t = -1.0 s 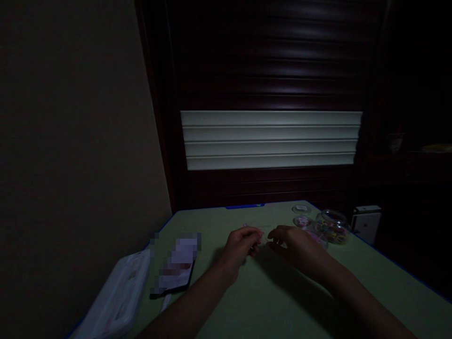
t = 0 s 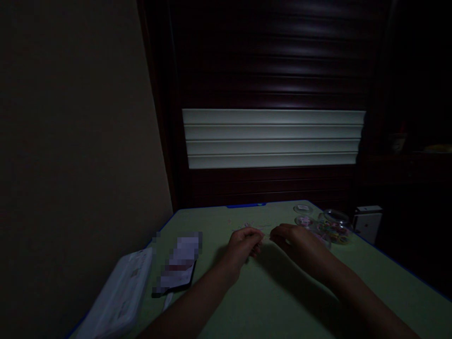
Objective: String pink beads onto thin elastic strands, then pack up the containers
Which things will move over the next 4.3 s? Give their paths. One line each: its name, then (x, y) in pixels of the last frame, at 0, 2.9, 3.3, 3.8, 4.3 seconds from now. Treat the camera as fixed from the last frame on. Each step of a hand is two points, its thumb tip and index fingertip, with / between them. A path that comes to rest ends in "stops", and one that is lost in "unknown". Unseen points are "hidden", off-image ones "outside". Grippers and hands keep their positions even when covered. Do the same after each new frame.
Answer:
left hand: (264, 235)/(264, 238) (246, 232)/(247, 235) (247, 239)/(250, 243) (249, 243)/(254, 244) (249, 242)/(254, 243)
right hand: (277, 239)/(273, 245) (282, 248)/(281, 255) (281, 253)/(280, 262) stops

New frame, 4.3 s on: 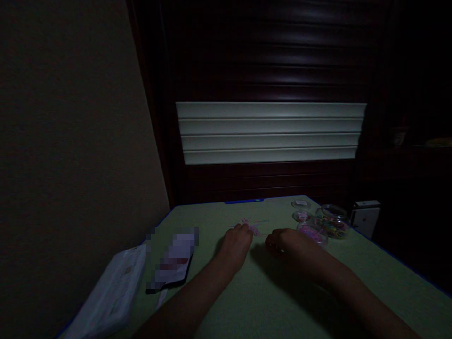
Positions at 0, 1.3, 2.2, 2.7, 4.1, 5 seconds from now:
thin pink strand: hidden (253, 233) (262, 236) (262, 236) (303, 218) hidden
left hand: (245, 238)/(250, 239) (248, 227)/(253, 232) (257, 230)/(260, 238) (256, 230)/(260, 238) (257, 232)/(259, 240) (251, 230)/(255, 236)
right hand: (275, 249)/(274, 258) (271, 239)/(265, 241) (271, 237)/(270, 245) (271, 236)/(269, 244) (308, 220)/(307, 224) (298, 225)/(294, 228)

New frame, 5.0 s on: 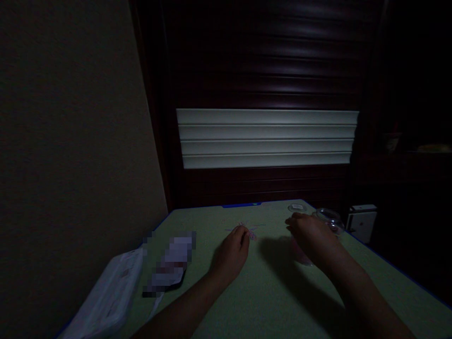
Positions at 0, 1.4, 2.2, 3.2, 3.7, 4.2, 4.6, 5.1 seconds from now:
thin pink strand: hidden hidden hidden (264, 242) (266, 240) (284, 226) (299, 225) hidden
left hand: (248, 234)/(251, 239) (244, 236)/(247, 239) (243, 234)/(247, 238) (260, 250)/(266, 254) (259, 244)/(263, 248) stops
right hand: (293, 228)/(289, 232) (271, 245)/(272, 255) (273, 245)/(273, 255) (274, 243)/(267, 246) (275, 237)/(274, 246) (290, 225)/(288, 231) (305, 225)/(304, 230) (313, 228)/(305, 228)

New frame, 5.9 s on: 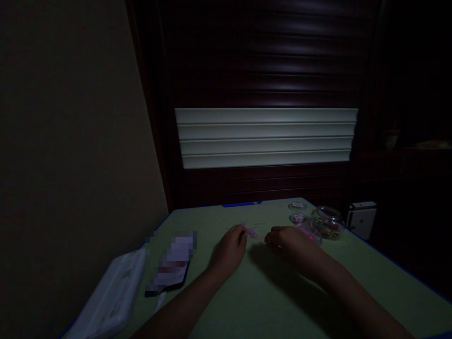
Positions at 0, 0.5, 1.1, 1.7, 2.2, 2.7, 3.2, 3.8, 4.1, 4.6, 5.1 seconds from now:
thin pink strand: hidden hidden hidden hidden hidden (258, 237) (262, 241) (266, 236) (281, 223) (303, 224) hidden
left hand: (245, 234)/(248, 237) (236, 235)/(238, 240) (237, 235)/(239, 239) (239, 234)/(240, 239) (234, 235)/(241, 234) (247, 237)/(253, 238) (253, 241)/(259, 242) stops
right hand: (273, 245)/(272, 252) (274, 249)/(272, 257) (273, 250)/(271, 256) (271, 249)/(269, 257) (272, 249)/(271, 257) (271, 243)/(261, 239) (273, 242)/(271, 248) (275, 234)/(277, 242) (290, 225)/(291, 231) (313, 224)/(307, 227) (314, 226)/(304, 224)

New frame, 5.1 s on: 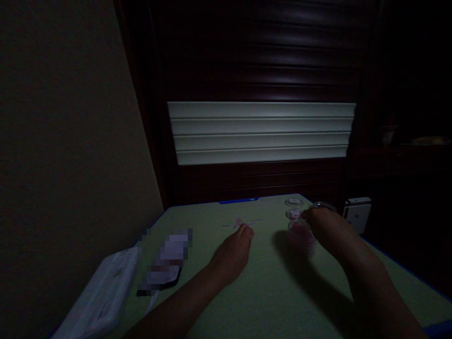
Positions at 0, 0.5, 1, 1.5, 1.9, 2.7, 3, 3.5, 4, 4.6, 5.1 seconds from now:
left hand: (250, 237)/(255, 240) (249, 237)/(255, 239) (251, 238)/(258, 237) (252, 240)/(258, 239) (252, 239)/(258, 240) (251, 239)/(257, 238) (251, 238)/(256, 239) (251, 238)/(256, 239) (250, 238)/(256, 237) (241, 239)/(243, 241) (247, 243)/(243, 244)
right hand: (310, 221)/(300, 220) (286, 221)/(284, 228) (271, 238)/(261, 231) (271, 238)/(266, 243) (273, 237)/(271, 244) (313, 220)/(309, 223) (314, 222)/(310, 225) (302, 217)/(299, 222) (272, 232)/(275, 238) (270, 236)/(272, 245) (270, 238)/(273, 245)

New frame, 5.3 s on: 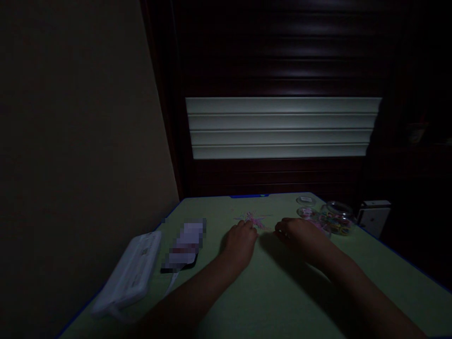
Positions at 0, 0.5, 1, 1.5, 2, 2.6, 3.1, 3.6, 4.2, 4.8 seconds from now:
thin pink strand: hidden hidden hidden hidden (273, 229) (273, 232) (273, 231) (292, 220) (310, 218) hidden
left hand: (256, 234)/(254, 239) (250, 234)/(252, 240) (249, 236)/(253, 237) (252, 234)/(258, 232) (261, 235)/(267, 234) stops
right hand: (280, 232)/(282, 239) (281, 231)/(283, 238) (281, 232)/(284, 240) (281, 231)/(283, 238) (281, 231)/(278, 233) (282, 230)/(283, 237) (283, 229)/(283, 237) (303, 222)/(300, 224) (319, 219)/(316, 223) (314, 218)/(314, 225)

